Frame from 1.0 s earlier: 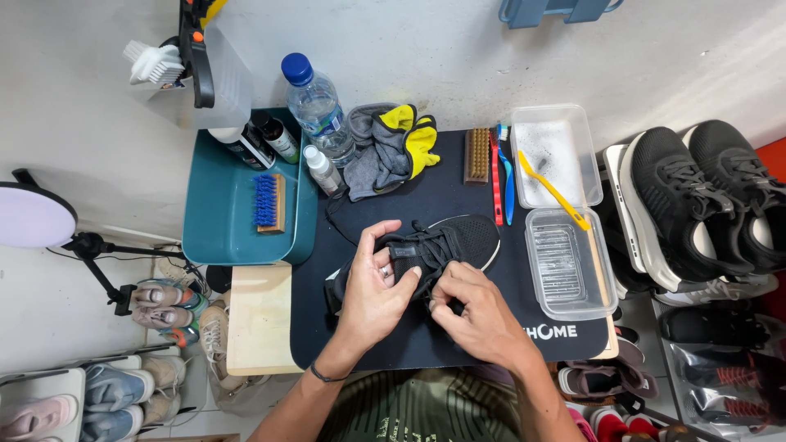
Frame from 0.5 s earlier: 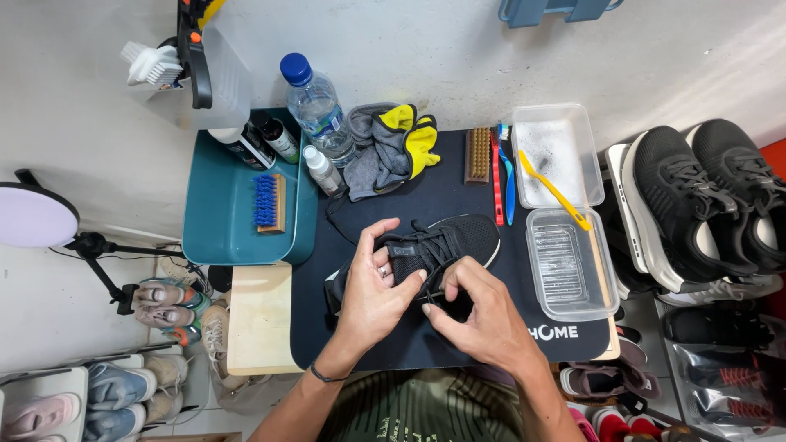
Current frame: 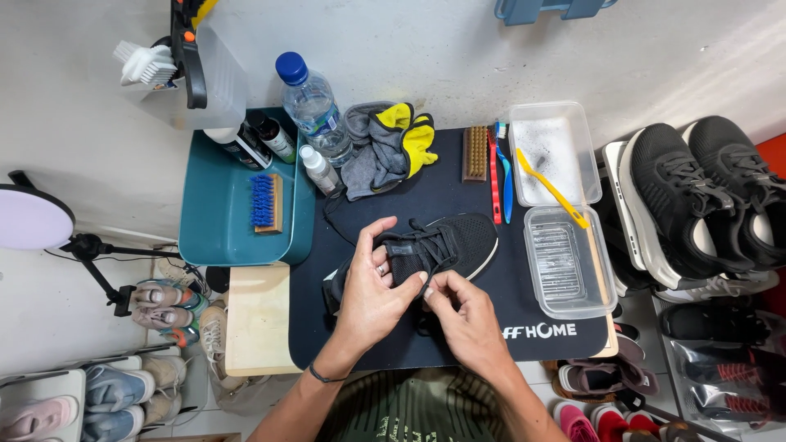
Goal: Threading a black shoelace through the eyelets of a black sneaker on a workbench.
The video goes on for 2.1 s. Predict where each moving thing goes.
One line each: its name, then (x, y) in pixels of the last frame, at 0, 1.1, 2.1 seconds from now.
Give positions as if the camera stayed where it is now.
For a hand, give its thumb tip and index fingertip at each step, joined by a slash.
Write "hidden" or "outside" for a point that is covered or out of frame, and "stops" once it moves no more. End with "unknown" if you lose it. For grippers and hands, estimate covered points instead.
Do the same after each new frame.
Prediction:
black sneaker with white sole: (421, 254) (421, 257) (423, 278)
black shoelace: (427, 281) (427, 284) (404, 215)
left hand: (422, 276)/(398, 221) (400, 259)/(395, 227) (417, 270)/(417, 268)
right hand: (429, 290)/(428, 304) (433, 293)/(436, 316) (404, 139)/(387, 140)

